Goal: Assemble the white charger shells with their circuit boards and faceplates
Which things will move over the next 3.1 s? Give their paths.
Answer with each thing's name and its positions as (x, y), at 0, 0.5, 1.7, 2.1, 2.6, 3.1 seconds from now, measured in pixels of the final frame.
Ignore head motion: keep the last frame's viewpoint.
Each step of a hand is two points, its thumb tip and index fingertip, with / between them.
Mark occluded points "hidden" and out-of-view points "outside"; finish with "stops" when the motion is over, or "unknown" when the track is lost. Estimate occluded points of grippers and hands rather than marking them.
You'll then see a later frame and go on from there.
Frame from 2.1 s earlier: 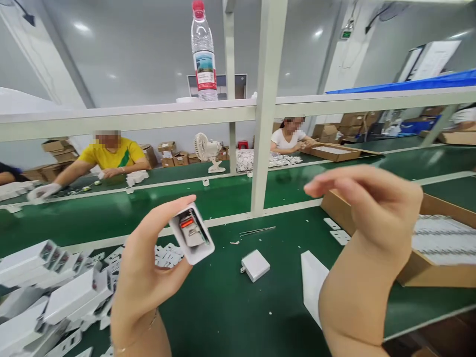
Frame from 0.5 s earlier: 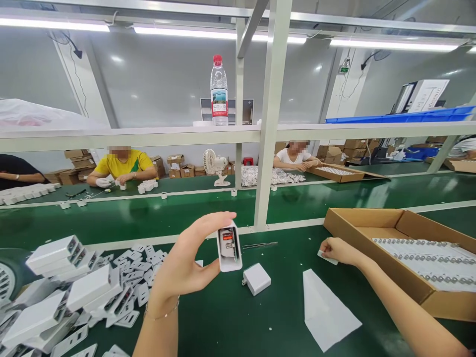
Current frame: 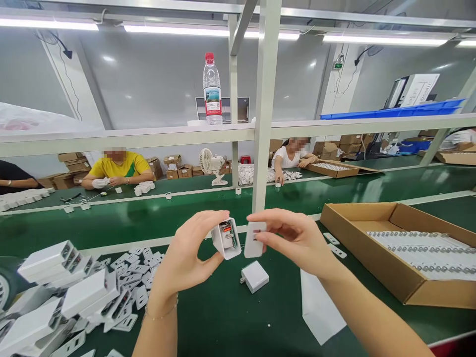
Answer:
white charger shell with circuit board: (227, 238) (229, 244) (227, 244) (234, 249) (239, 251) (234, 255)
white slotted faceplate: (255, 239) (238, 237) (232, 244) (238, 249) (243, 251) (236, 256)
left hand: (221, 243)/(232, 217) (226, 253)/(229, 220) (225, 245)/(234, 223) (225, 242)/(240, 230) (228, 244)/(245, 233) (222, 250)/(240, 230)
right hand: (257, 235)/(248, 224) (247, 224)/(232, 218) (225, 232)/(218, 213) (229, 239)/(223, 220) (227, 246)/(225, 227) (232, 229)/(219, 226)

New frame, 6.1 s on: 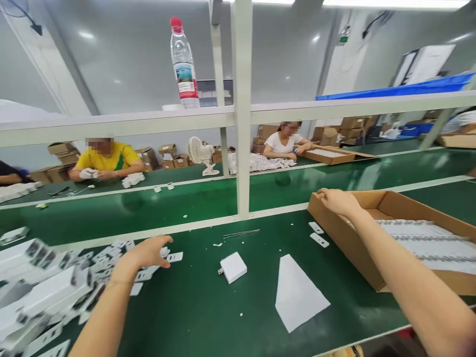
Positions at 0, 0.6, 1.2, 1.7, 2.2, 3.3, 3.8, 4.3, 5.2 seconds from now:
white charger shell with circuit board: (233, 267) (233, 267) (236, 242) (207, 242) (187, 240) (183, 231) (189, 229) (190, 228) (196, 232)
white slotted faceplate: (320, 240) (316, 237) (312, 235) (271, 209) (163, 229) (190, 200) (198, 200) (180, 211) (179, 219)
right hand: (315, 206)/(318, 202) (311, 243)/(312, 236) (307, 238)/(310, 232) (274, 208)/(268, 194) (225, 227)/(219, 201) (216, 207)/(207, 185) (251, 184)/(205, 180) (215, 211)/(209, 186) (219, 226)/(214, 210)

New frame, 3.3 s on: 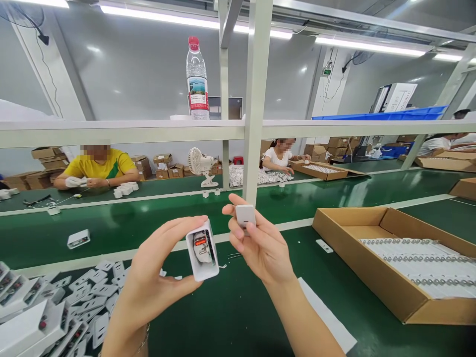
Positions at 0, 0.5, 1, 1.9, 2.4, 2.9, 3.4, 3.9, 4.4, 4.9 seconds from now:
white charger shell with circuit board: (202, 251) (205, 248) (211, 247) (217, 252) (219, 251) (218, 252) (220, 256) (219, 251) (227, 250) (213, 244)
white slotted faceplate: (245, 217) (248, 218) (247, 229) (247, 239) (233, 243) (247, 241) (227, 259) (221, 253) (231, 252) (212, 245)
left hand: (200, 256)/(205, 223) (201, 254)/(209, 222) (204, 255)/(210, 223) (211, 261)/(220, 228) (219, 265)/(224, 231) (211, 258)/(225, 229) (216, 260)/(232, 235) (213, 254)/(225, 231) (215, 249)/(234, 237) (209, 246)/(214, 224)
right hand: (245, 224)/(235, 198) (284, 199)/(231, 193) (246, 228)/(240, 199) (252, 246)/(254, 229) (243, 251)/(240, 237) (258, 239)/(260, 235) (236, 252)/(217, 246) (214, 254)/(208, 222) (220, 248)/(213, 220) (227, 218)/(205, 207)

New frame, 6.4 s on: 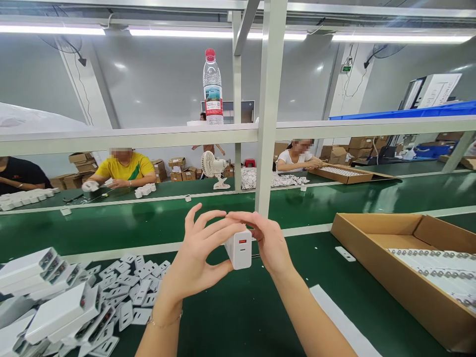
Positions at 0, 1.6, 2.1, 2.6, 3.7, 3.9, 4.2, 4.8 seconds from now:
white charger shell with circuit board: (191, 220) (191, 220) (294, 194) (308, 183) (246, 248) (245, 246) (234, 245) (233, 248)
white slotted faceplate: (345, 254) (345, 254) hidden hidden hidden hidden (290, 223) (250, 231)
right hand: (249, 211)/(228, 217) (362, 229)/(366, 230) (284, 210)/(285, 205) (295, 203)/(305, 180) (327, 252)/(332, 251) (319, 243)/(323, 242) (288, 213)/(286, 215) (261, 252)/(259, 241)

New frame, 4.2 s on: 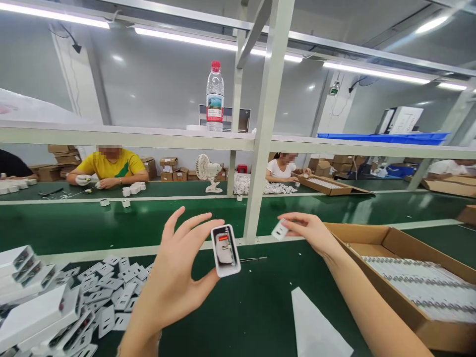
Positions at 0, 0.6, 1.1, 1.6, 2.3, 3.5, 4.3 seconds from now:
white charger shell with circuit board: (225, 250) (221, 257) (221, 255) (218, 252) (229, 256) (232, 259) (236, 265)
white slotted faceplate: (280, 230) (249, 235) (255, 236) (250, 227) (247, 247) (239, 261) (238, 265)
left hand: (215, 254)/(226, 227) (211, 264)/(223, 235) (206, 258)/(222, 233) (202, 256)/(219, 232) (220, 263)/(232, 237) (222, 254)/(237, 236) (223, 256)/(236, 233)
right hand: (279, 221)/(276, 222) (257, 255)/(257, 245) (259, 238)/(252, 224) (254, 227)/(253, 227) (250, 236)/(247, 237) (230, 249)/(218, 222) (251, 229)/(222, 216)

